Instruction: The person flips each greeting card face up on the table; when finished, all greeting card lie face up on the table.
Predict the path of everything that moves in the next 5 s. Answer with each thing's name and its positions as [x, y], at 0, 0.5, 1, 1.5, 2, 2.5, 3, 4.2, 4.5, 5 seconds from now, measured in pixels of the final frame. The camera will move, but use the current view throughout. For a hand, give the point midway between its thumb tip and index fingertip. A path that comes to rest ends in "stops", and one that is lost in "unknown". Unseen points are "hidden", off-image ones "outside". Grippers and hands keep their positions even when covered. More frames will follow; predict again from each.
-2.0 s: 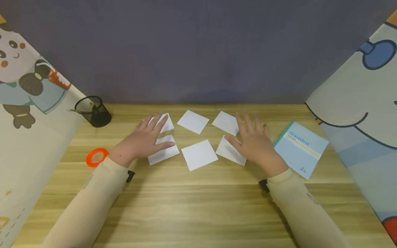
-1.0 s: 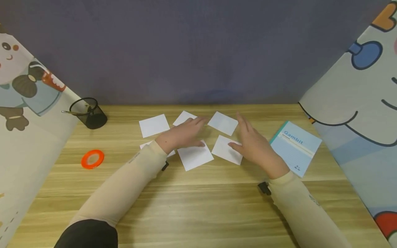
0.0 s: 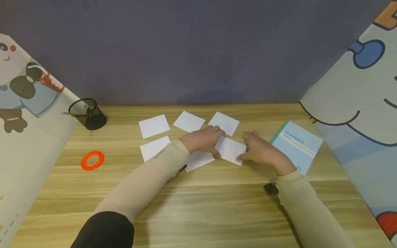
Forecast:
white greeting card with plum blossom print: [230, 150] [231, 150] [231, 150] [231, 150] [231, 149] [230, 148] [231, 148] [231, 144] [231, 142] [233, 135]
left hand: [225, 146] [226, 146] [226, 146] [226, 146] [227, 145] [227, 140] [226, 139] [224, 135] [224, 133] [225, 127]
right hand: [242, 148] [241, 151] [241, 152] [241, 152] [241, 151] [241, 151] [242, 149] [243, 140] [243, 137] [245, 130]

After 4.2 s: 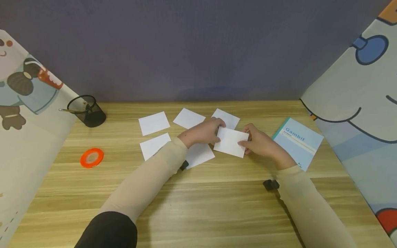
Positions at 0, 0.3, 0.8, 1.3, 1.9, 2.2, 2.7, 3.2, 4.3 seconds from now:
white greeting card with plum blossom print: [231, 142] [231, 139] [233, 133] [235, 128] [238, 120] [236, 119] [239, 124] [234, 129] [232, 127]
left hand: [224, 133] [224, 131] [226, 124] [230, 123] [227, 119] [227, 121] [228, 128] [225, 134] [222, 119]
right hand: [243, 137] [243, 135] [246, 127] [248, 122] [253, 120] [251, 119] [251, 117] [248, 125] [248, 126]

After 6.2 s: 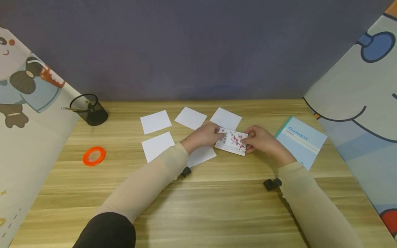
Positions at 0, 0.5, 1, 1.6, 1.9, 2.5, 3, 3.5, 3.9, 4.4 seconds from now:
left hand: [223, 137] [225, 139] [226, 138] [213, 128] [210, 126] [216, 119] [220, 114] stops
right hand: [245, 137] [245, 140] [245, 139] [244, 136] [243, 133] [241, 121] [242, 118] [239, 123] stops

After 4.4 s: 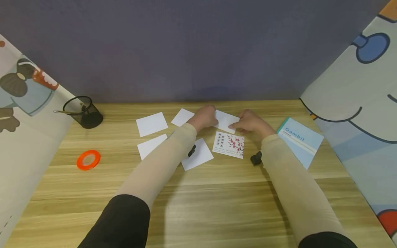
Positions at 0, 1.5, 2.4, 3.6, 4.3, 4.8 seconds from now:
white greeting card with plum blossom print: [225, 121] [225, 121] [224, 119] [225, 117] [223, 114] [224, 109]
left hand: [217, 117] [218, 118] [214, 117] [213, 116] [212, 108] [213, 106]
right hand: [237, 125] [237, 125] [236, 121] [237, 121] [238, 112] [239, 104]

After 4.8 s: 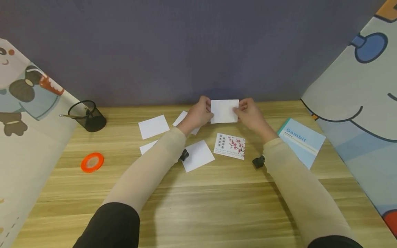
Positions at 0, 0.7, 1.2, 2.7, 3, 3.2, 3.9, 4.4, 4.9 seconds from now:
white greeting card with plum blossom print: [225, 111] [224, 107] [224, 102] [225, 112] [225, 115] [225, 116] [225, 112] [224, 114] [224, 118]

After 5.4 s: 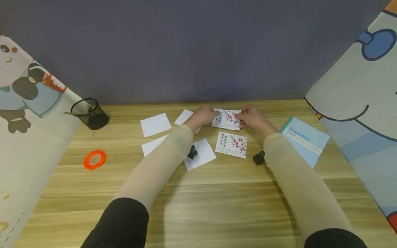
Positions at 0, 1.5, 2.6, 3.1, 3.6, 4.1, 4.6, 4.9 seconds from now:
left hand: [218, 111] [220, 112] [195, 135] [191, 155] stops
right hand: [239, 114] [240, 118] [225, 119] [208, 135] [205, 143] stops

